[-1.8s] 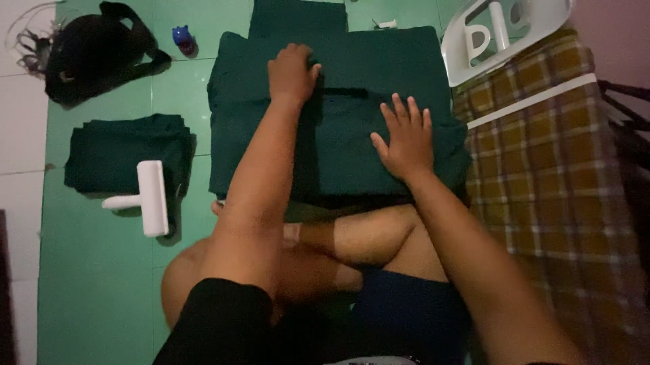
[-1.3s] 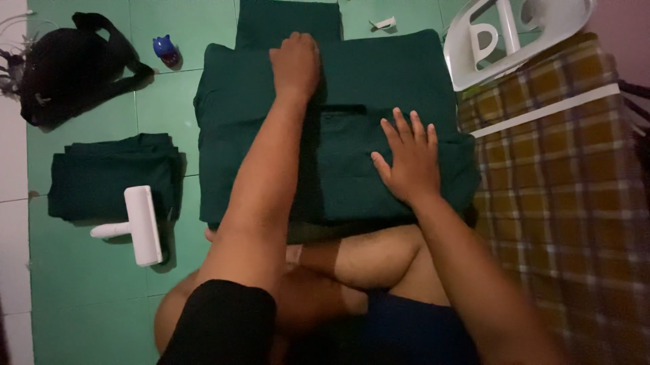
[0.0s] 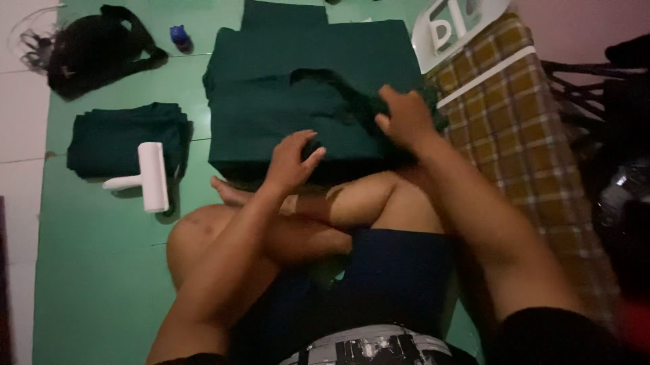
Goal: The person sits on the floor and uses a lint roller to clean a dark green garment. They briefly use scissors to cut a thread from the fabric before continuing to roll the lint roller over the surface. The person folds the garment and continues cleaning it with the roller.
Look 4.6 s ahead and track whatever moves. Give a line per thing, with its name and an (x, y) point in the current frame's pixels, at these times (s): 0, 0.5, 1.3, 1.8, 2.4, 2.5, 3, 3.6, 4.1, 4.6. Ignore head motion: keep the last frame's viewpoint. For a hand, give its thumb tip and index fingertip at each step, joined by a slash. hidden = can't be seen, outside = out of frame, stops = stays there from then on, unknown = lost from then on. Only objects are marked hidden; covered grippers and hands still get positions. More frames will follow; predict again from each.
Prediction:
dark green shirt: (310, 120) (287, 130) (299, 195) (320, 171) (319, 175) (320, 181) (333, 190) (322, 122) (321, 113) (321, 99)
left hand: (323, 152)/(316, 136) (291, 133)/(276, 121) (251, 157)/(274, 150) (188, 126)/(201, 119) (179, 158)/(188, 154) (173, 162)/(184, 158) (179, 186)/(191, 190) (216, 41)/(209, 47) (225, 32)/(216, 38) (232, 58)/(222, 56)
right hand: (377, 118)/(380, 96) (318, 152)/(312, 146) (356, 164)/(338, 158) (420, 103)/(417, 109) (443, 124)/(448, 116) (438, 142)/(444, 139) (471, 121)/(465, 129) (406, 34)/(414, 36) (404, 10)/(410, 17) (419, 40)/(425, 43)

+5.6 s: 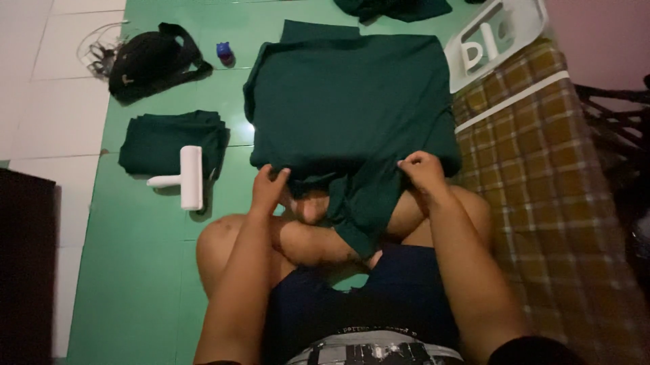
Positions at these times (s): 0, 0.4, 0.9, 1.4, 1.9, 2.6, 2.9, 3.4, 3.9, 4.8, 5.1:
white lint roller: (187, 178) (187, 178) (187, 178) (187, 178) (187, 178) (187, 178) (187, 178) (187, 178) (187, 178) (314, 151) (356, 186)
left hand: (287, 168)/(279, 171) (270, 163)/(266, 160) (250, 163)/(255, 170) (266, 187)/(262, 194) (257, 130)/(249, 129) (243, 62)/(242, 64) (271, 48)/(271, 40) (279, 50)/(274, 36) (224, 153)/(209, 143) (295, 191)/(289, 152) (322, 194)/(347, 167)
right hand: (399, 166)/(402, 165) (435, 147)/(430, 144) (467, 139)/(477, 123) (456, 174)/(471, 174) (419, 112)/(426, 96) (399, 82)/(407, 61) (424, 44)/(428, 31) (420, 40)/(424, 26) (411, 120)/(424, 95) (374, 141)/(373, 134) (372, 155)/(367, 173)

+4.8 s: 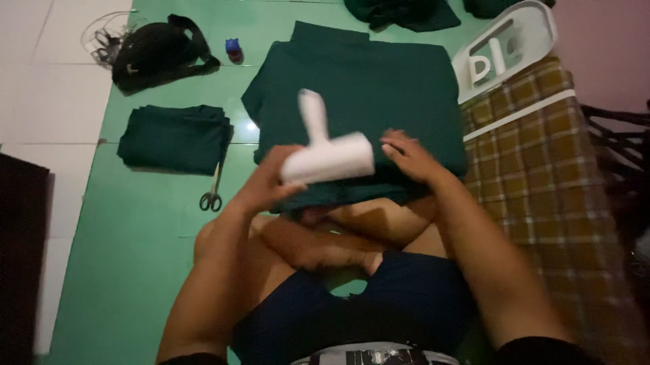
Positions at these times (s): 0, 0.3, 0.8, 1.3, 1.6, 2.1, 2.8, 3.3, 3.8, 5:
white lint roller: (325, 152) (365, 190) (371, 106) (442, 61) (410, 59) (455, 57) (443, 65) (448, 61) (386, 101) (455, 100)
left hand: (303, 191)/(299, 151) (330, 196)/(357, 171) (334, 115)/(323, 90) (329, 105)/(317, 83) stops
right hand: (383, 146)/(381, 139) (381, 160)/(374, 178) (397, 92)/(392, 101) (470, 45)/(466, 58) (441, 49)/(433, 60) (481, 42)/(479, 50) (470, 50)/(468, 62) (480, 47)/(478, 56) (411, 90)/(412, 100) (491, 95)/(499, 103)

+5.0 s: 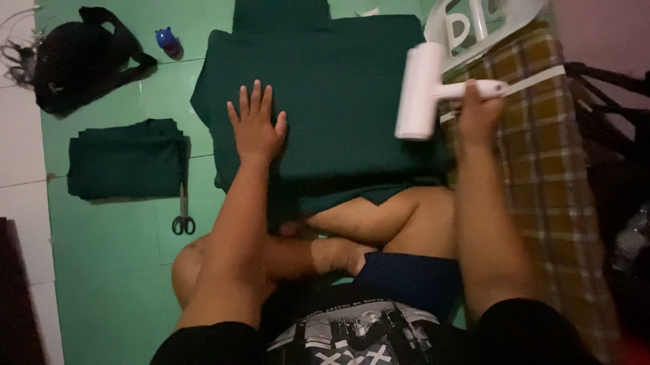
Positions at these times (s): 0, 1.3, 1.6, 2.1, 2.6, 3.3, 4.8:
white lint roller: (428, 91) (374, 46) (433, 22) (402, 48) (337, 110) (345, 117) (403, 118)
right hand: (468, 82)/(478, 89) (406, 24)/(404, 35) (481, 11)/(482, 15) (439, 27)/(441, 32) (363, 93)/(362, 105) (382, 107)/(381, 113) (448, 118)/(446, 123)

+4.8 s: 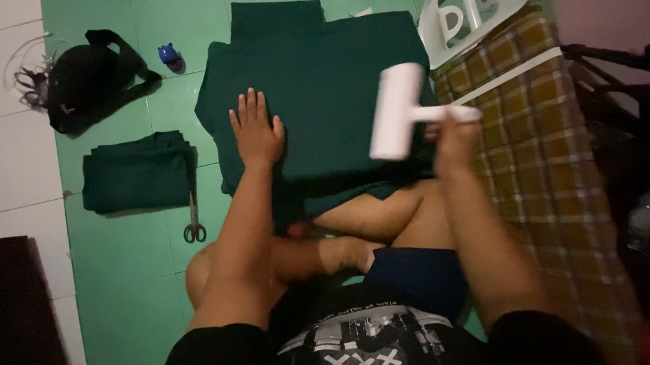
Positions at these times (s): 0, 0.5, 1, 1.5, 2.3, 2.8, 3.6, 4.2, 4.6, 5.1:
white lint roller: (403, 113) (411, 127) (370, 89) (403, 38) (424, 39) (316, 131) (340, 135) (393, 105) (401, 126) (387, 112)
right hand: (447, 109)/(446, 114) (447, 115)/(448, 121) (400, 74)/(400, 85) (434, 7)/(434, 25) (458, 16)/(458, 30) (340, 108)/(341, 122) (371, 117)/(370, 129) (434, 100)/(427, 110) (436, 112)/(439, 119) (427, 104)/(431, 106)

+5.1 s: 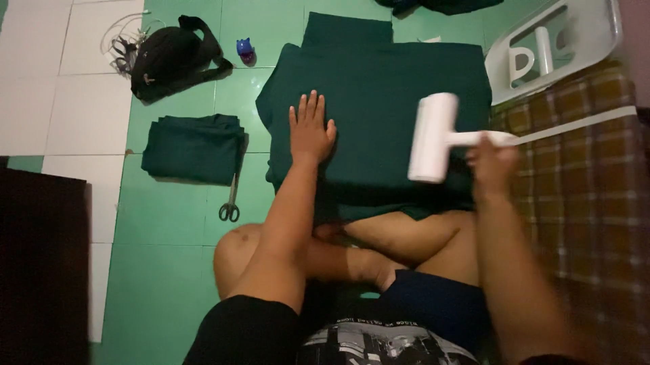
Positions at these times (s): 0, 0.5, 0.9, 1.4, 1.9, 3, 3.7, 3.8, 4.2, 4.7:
white lint roller: (440, 138) (519, 144) (398, 111) (491, 89) (444, 85) (327, 125) (385, 75) (378, 76) (287, 72) (351, 76)
left hand: (333, 123)/(322, 97) (334, 123)/(324, 99) (333, 123)/(324, 100) (334, 124)/(324, 99) (311, 140)/(300, 115) (330, 156)/(319, 147) (366, 54)/(369, 60) (349, 52)/(355, 59) (255, 39)/(261, 49) (323, 41)/(329, 54)
right hand: (483, 138)/(487, 141) (560, 138)/(569, 145) (433, 103)/(429, 111) (525, 72)/(526, 86) (440, 129)/(445, 127) (445, 104)/(468, 81) (425, 95)/(437, 74) stops

